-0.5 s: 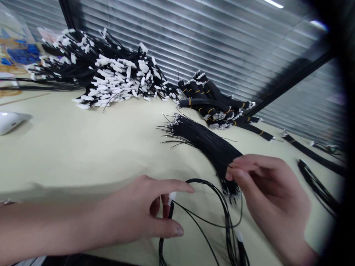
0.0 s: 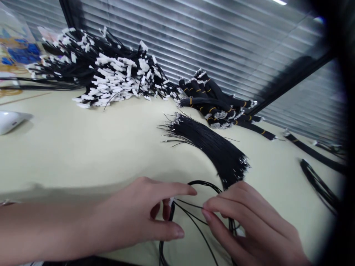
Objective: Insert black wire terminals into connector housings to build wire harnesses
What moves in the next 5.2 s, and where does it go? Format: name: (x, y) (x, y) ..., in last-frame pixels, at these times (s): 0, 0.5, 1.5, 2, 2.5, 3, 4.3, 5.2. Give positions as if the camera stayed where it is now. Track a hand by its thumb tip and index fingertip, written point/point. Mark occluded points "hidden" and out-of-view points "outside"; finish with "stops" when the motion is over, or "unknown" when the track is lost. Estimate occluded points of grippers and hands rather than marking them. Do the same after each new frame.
single thin black wire: (202, 208) (202, 209) (189, 214) (217, 183) (216, 182) (214, 181) (214, 182) (211, 180)
left hand: (182, 231)/(196, 196) (182, 232)/(197, 196) (181, 233)/(195, 197) (180, 233)/(193, 197) (177, 231)/(196, 198) (177, 224)/(193, 194) (178, 229)/(195, 198) (177, 222)/(197, 194)
right hand: (210, 207)/(207, 211) (212, 214)/(203, 218) (205, 221)/(195, 219) (203, 224)/(187, 219) (190, 213)/(184, 213) (197, 217)/(197, 226) (190, 215)/(189, 222) (187, 214)/(181, 216)

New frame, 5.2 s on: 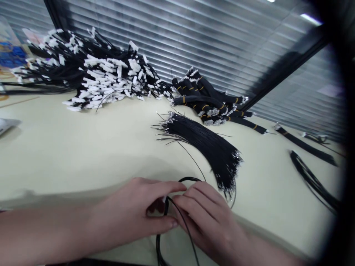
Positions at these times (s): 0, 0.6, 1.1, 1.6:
looped black wire harness with white connectors: (190, 223) (196, 216) (196, 215) (189, 186)
single thin black wire: (204, 176) (212, 177) (212, 177) hidden
left hand: (170, 219)/(190, 190) (168, 202)/(180, 178) (168, 201)/(181, 177) (168, 179)/(174, 158)
right hand: (179, 210)/(174, 213) (252, 195)/(235, 200) unknown

